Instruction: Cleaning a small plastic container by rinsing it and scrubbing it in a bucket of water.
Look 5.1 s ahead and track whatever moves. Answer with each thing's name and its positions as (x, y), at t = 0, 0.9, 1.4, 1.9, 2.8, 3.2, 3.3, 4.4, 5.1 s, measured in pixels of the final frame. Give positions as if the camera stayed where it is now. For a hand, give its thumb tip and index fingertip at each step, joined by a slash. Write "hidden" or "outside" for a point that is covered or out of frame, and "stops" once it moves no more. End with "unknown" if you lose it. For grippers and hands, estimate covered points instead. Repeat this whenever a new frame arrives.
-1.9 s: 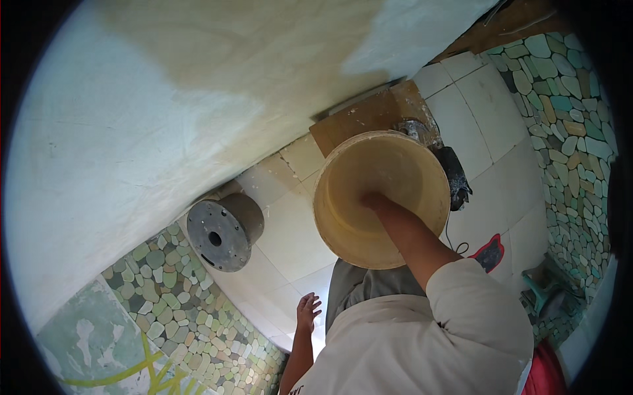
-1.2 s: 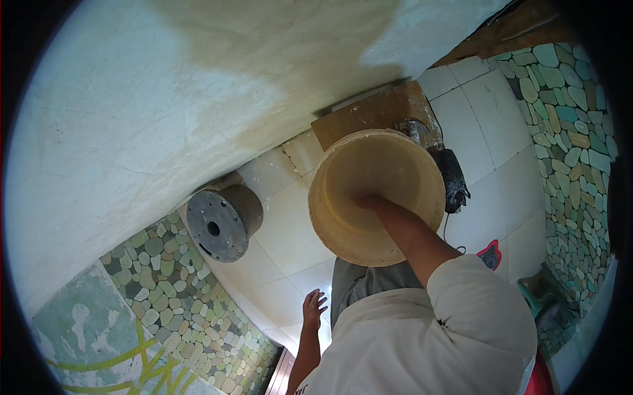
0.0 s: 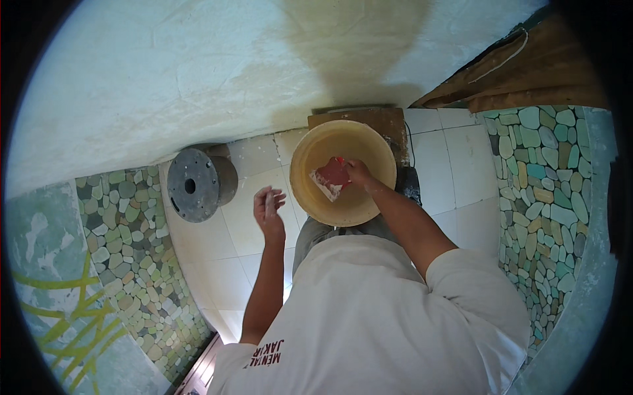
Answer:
red rectangular plastic container: (340, 166) (355, 164) (362, 160) (358, 164) (342, 164) (346, 162) (346, 162) (346, 155) (330, 158)
dark red flat scraper with white residue: (330, 177) (334, 164) (329, 165) hidden hidden hidden hidden hidden hidden
left hand: (271, 194)/(272, 187) (329, 170)/(327, 164) (326, 170)/(324, 167) (333, 171)/(330, 170) (342, 183)/(319, 156) (346, 185)/(323, 151) (347, 185)/(323, 151) (340, 179)/(321, 145) (330, 178)/(303, 151)
right hand: (342, 165)/(341, 167) (358, 152)/(352, 156) (363, 158)/(364, 154) (362, 189)/(358, 182) (350, 178)/(348, 160) (339, 166)/(337, 144) (340, 165)/(340, 143) (347, 177)/(349, 178) (359, 159)/(356, 162)

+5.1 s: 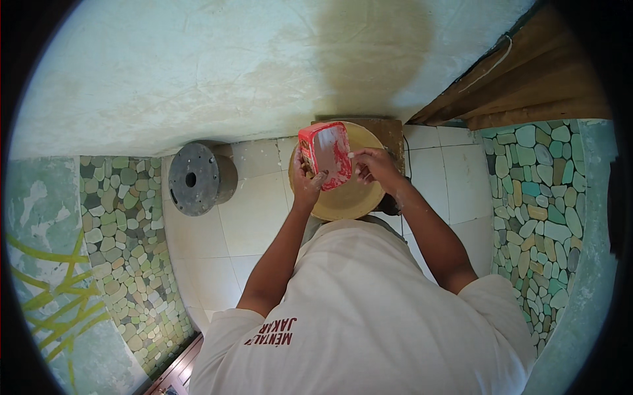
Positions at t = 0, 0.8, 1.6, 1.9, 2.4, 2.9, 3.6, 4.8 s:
red rectangular plastic container: (326, 155) (313, 162) (317, 166) (305, 164) (313, 160) (304, 158) (300, 158) (295, 172)
left hand: (325, 174)/(302, 147) (320, 183)/(288, 157) (319, 189)/(292, 157) (309, 182)/(282, 157) (318, 185)/(287, 152) (309, 180)/(279, 149) (305, 176)/(276, 152) (299, 188)/(270, 169)
right hand: (354, 157)/(350, 160) (324, 193)/(318, 185) (325, 193)/(321, 187) (326, 192)/(321, 185) (325, 191)/(318, 176) (324, 184)/(315, 175) (327, 184)/(322, 178) (356, 178)/(357, 174)

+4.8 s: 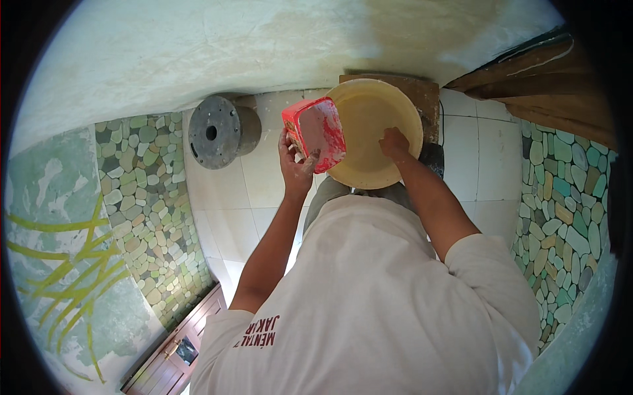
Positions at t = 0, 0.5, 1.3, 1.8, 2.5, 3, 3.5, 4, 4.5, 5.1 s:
red rectangular plastic container: (315, 133) (332, 123) (337, 116) (329, 114) (319, 113) (308, 113) (297, 136) (288, 156) (290, 152) (301, 143)
left hand: (319, 151)/(288, 129) (334, 139)/(305, 115) (333, 143)/(306, 106) (325, 144)/(299, 104) (313, 149)/(286, 108) (302, 134)/(279, 108) unknown
right hand: (384, 141)/(385, 136) (375, 139)/(377, 134) (328, 165)/(329, 134) (326, 163)/(319, 147) (319, 162)/(307, 157) (317, 159)/(298, 144) (376, 134)/(374, 137) (374, 142)/(380, 149) (381, 146)/(386, 140) (381, 125)/(384, 128)

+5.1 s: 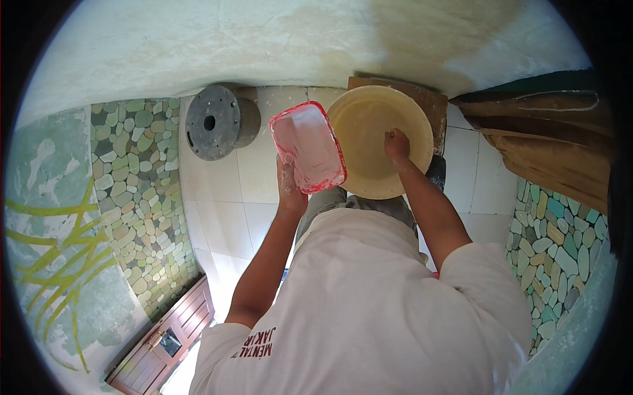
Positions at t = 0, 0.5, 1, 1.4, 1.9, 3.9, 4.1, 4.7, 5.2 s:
red rectangular plastic container: (308, 147) (336, 136) (344, 124) (336, 116) (350, 117) (310, 148) (312, 147) (329, 138) (364, 123)
left hand: (285, 158)/(292, 141) (317, 140)/(320, 125) (328, 137)/(323, 115) (321, 131)/(319, 115) (331, 128)/(324, 106) (291, 153)/(289, 138) (292, 152)/(292, 137) (305, 141)/(311, 128) (343, 127)/(345, 115)
right hand: (385, 132)/(387, 135) (351, 125)/(347, 118) (328, 141)/(326, 128) (325, 151)/(326, 141) (334, 150)/(336, 146) (381, 146)/(384, 144) (381, 145)/(384, 144) (389, 121)/(387, 129) (357, 137)/(357, 127)

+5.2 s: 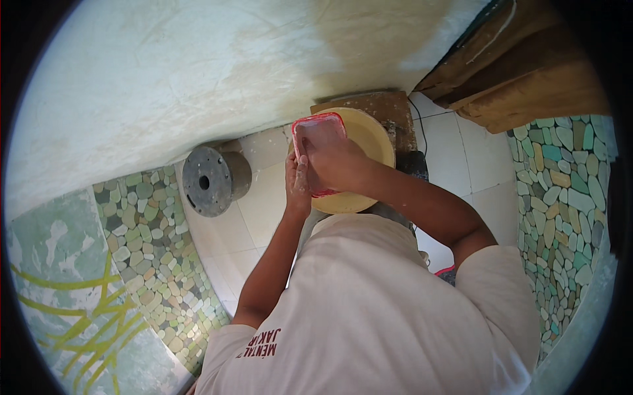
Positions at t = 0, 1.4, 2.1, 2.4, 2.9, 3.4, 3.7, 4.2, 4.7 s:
red rectangular plastic container: (319, 148) (321, 160) (314, 161) (315, 162) (321, 162) (321, 160) (327, 166) (324, 165) (306, 159)
left hand: (299, 158)/(302, 147) (308, 175)/(302, 164) (305, 175)/(291, 158) (305, 178)/(295, 160) (311, 177)/(296, 158) (317, 177)/(296, 157) (319, 183)/(303, 161) (313, 181)/(304, 162) (303, 172)/(288, 157)
right hand: (314, 164)/(312, 154) (322, 202)/(327, 199) (304, 162)/(303, 152) (300, 163)/(295, 150) (302, 162)/(300, 151) (305, 155)/(299, 151) (308, 161)/(305, 157) (304, 161)/(299, 158) (308, 161)/(300, 161)

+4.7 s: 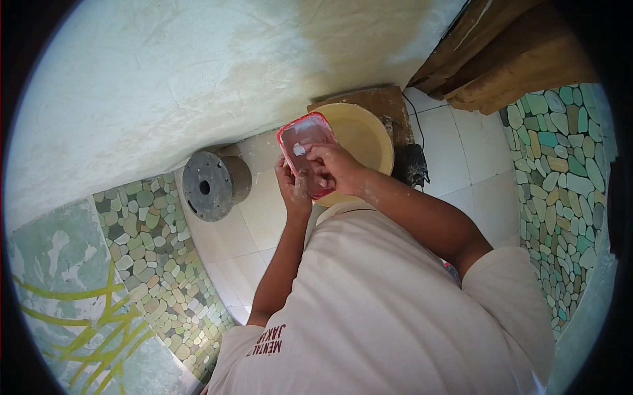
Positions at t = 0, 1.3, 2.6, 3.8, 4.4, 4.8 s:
red rectangular plastic container: (308, 153) (294, 201) (331, 161) (332, 154) (327, 157) (321, 156)
left hand: (305, 166)/(289, 152) (283, 214)/(278, 201) (319, 168)/(308, 160) (325, 172)/(309, 158) (326, 175)/(303, 159) (326, 172)/(296, 152)
right hand: (310, 154)/(301, 155) (361, 159)/(363, 157) (332, 161)/(324, 152) (327, 182)/(330, 176) (330, 188)/(330, 178) (335, 188)/(339, 178)

